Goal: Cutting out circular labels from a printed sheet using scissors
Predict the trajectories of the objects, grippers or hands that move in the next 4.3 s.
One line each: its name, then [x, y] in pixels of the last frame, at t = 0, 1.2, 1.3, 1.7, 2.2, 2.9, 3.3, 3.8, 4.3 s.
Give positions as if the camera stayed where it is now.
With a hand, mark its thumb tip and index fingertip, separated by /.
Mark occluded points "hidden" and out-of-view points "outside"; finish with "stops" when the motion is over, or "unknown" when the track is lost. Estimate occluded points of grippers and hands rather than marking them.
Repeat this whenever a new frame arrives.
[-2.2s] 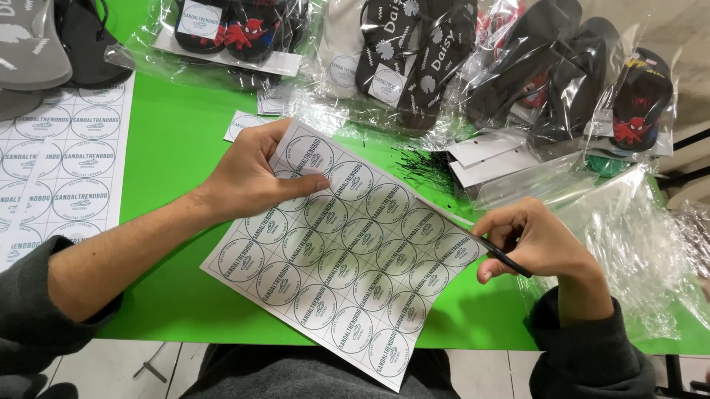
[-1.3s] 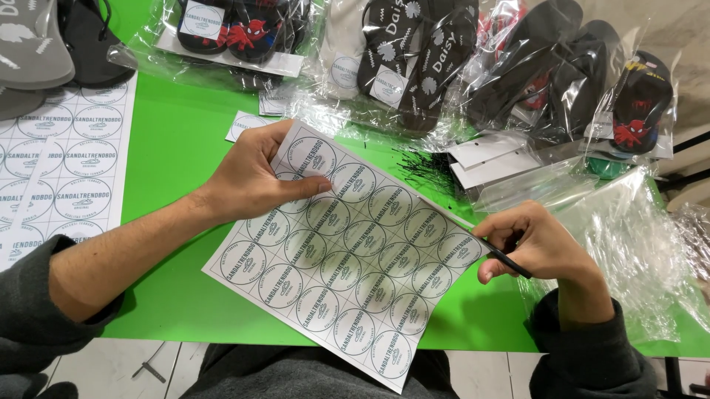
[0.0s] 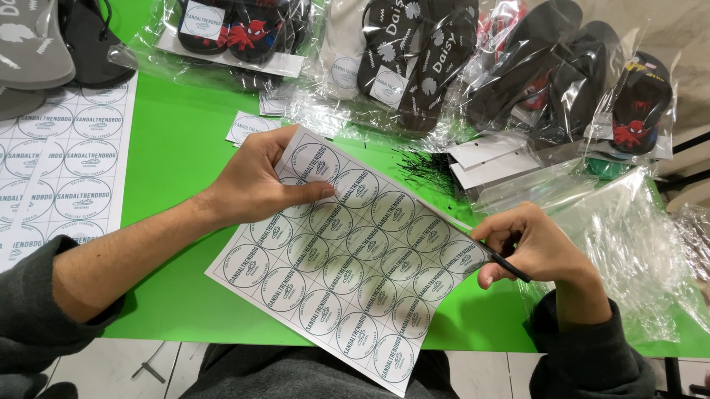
right hand: [477, 284]/[479, 261] [476, 285]/[473, 254] [475, 285]/[473, 253] [476, 284]/[471, 257] [475, 286]/[474, 261] [474, 285]/[469, 260] stops

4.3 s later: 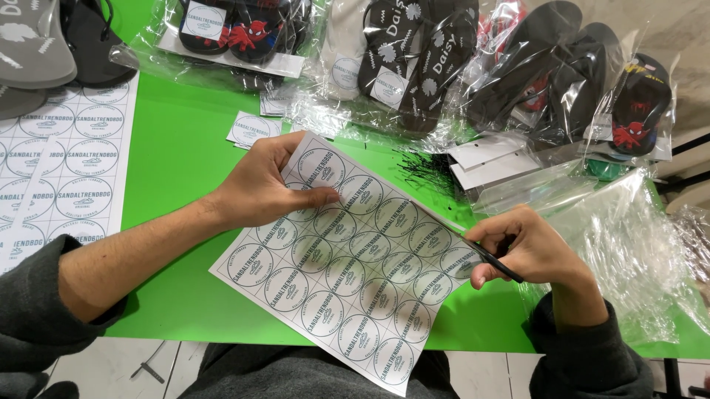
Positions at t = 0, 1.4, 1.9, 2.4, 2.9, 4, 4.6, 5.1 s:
right hand: [472, 284]/[465, 261] [467, 285]/[466, 262] [466, 287]/[466, 261] [464, 288]/[460, 255] [464, 288]/[458, 256] [460, 288]/[456, 255] stops

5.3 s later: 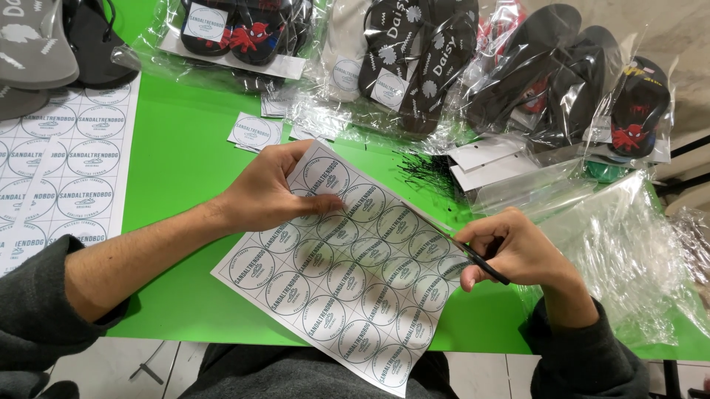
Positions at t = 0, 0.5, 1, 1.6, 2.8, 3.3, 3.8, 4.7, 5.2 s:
black-handled scissors: [464, 248] [459, 246] [460, 246] [456, 246] [456, 246] [455, 246] [450, 248] stops
right hand: [458, 287]/[456, 256] [454, 286]/[453, 254] [455, 286]/[454, 255] [451, 287]/[449, 253] [450, 287]/[449, 256] [451, 289]/[449, 259] [444, 287]/[443, 259] [439, 289]/[445, 266] [443, 285]/[443, 265]

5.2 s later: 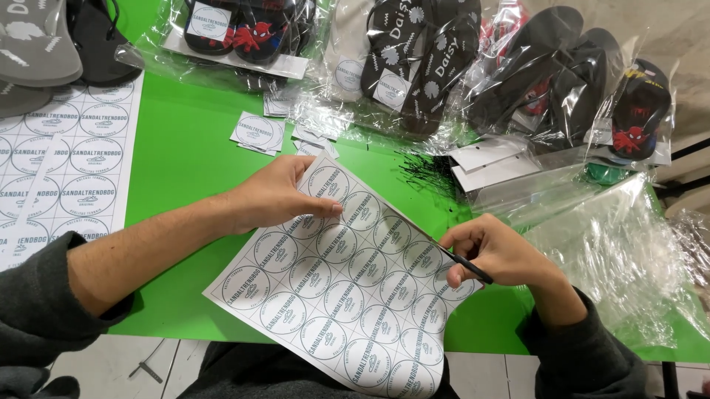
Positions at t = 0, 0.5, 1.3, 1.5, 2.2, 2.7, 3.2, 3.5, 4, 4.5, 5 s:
right hand: [443, 285]/[443, 266] [440, 283]/[440, 263] [435, 283]/[436, 259] [434, 281]/[436, 259] [433, 283]/[433, 258] [434, 284]/[435, 261] [431, 286]/[431, 261] stops

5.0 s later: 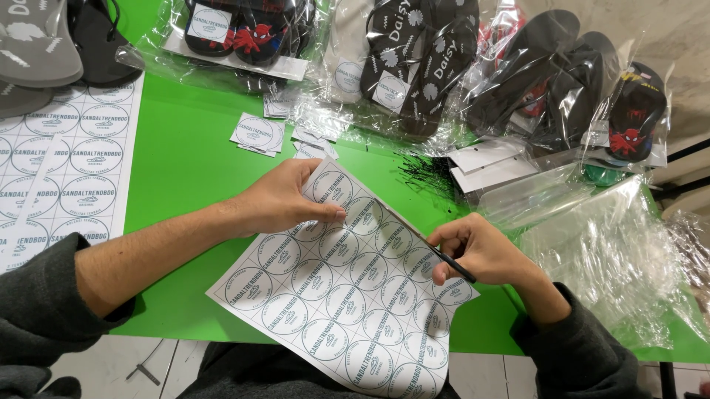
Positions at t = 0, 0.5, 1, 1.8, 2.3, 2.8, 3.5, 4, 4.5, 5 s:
left hand: [347, 218]/[340, 198] [350, 221]/[341, 200] [350, 223]/[342, 202] [352, 225]/[345, 203] [354, 224]/[345, 204] [353, 225]/[347, 205] [354, 229]/[347, 210] stops

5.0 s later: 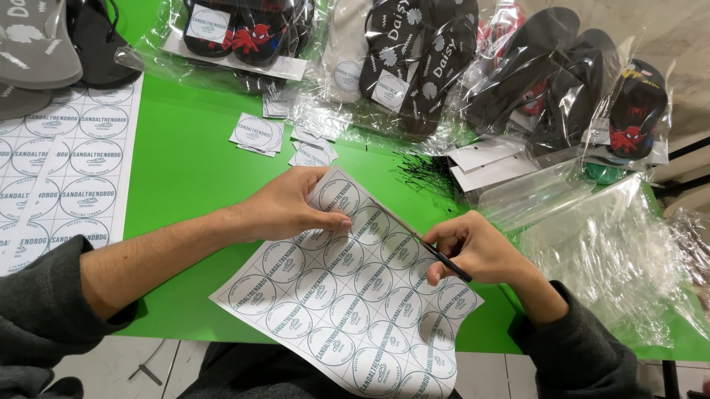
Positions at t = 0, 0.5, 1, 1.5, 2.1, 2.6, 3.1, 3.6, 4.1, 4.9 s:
left hand: [354, 230]/[347, 211] [353, 231]/[348, 211] [354, 232]/[348, 212] [355, 221]/[347, 212] [350, 220]/[339, 221] [351, 220]/[342, 222] stops

